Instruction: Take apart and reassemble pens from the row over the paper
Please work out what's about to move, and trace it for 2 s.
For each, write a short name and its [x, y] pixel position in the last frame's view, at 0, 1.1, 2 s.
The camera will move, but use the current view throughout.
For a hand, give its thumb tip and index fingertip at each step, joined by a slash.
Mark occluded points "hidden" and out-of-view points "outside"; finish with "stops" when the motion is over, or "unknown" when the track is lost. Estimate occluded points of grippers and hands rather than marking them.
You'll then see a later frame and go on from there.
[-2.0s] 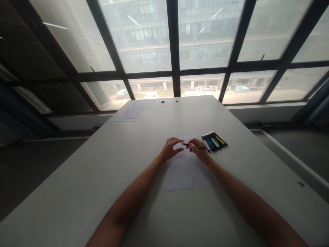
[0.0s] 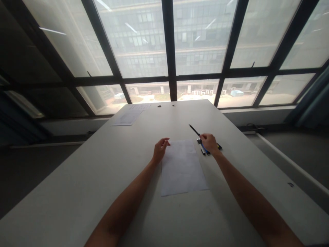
black pen: [197, 132] [216, 140] [217, 141]
left hand: [168, 141]/[169, 139] [164, 142]/[165, 138] [167, 155]/[167, 148]
right hand: [201, 137]/[200, 139] [215, 141]/[214, 137] [192, 155]/[189, 151]

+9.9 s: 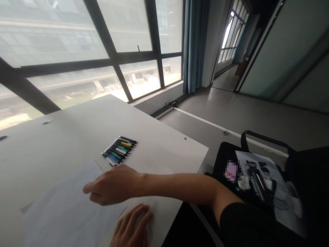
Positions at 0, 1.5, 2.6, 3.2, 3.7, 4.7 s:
left hand: [141, 228]/[151, 215] [143, 230]/[157, 211] [145, 233]/[157, 216] [70, 219]/[79, 205] [64, 211]/[70, 198] [72, 210]/[78, 199]
right hand: [91, 196]/[95, 194] [102, 183]/[95, 184] [103, 193]/[99, 197] [99, 194]/[97, 195] [112, 167]/[117, 151] [116, 157]/[124, 142]

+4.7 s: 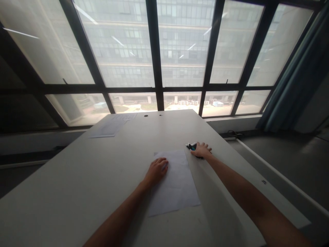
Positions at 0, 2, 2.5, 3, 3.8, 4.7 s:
bunch of colored pens: [196, 148] [108, 174] [112, 176] [111, 176] [107, 177] [107, 177]
left hand: [166, 167]/[169, 163] [119, 168]/[115, 167] [123, 166]/[110, 160] unknown
right hand: [190, 152]/[198, 145] [164, 167]/[164, 161] [169, 170]/[168, 164] [169, 170]/[168, 164] [168, 167]/[165, 161] [166, 161]/[165, 164]

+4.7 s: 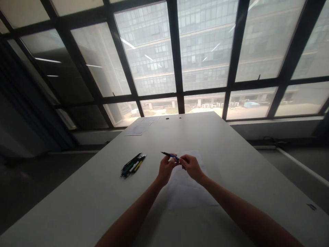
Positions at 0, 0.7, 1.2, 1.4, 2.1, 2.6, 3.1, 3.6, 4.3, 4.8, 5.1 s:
blue and black pen: [172, 156] [183, 156] stops
right hand: [180, 159]/[179, 162] [191, 156]/[191, 154] [193, 156]/[194, 155] [193, 156]/[194, 155] [195, 154]/[194, 154] [195, 154]/[194, 155] [195, 154]/[194, 156] stops

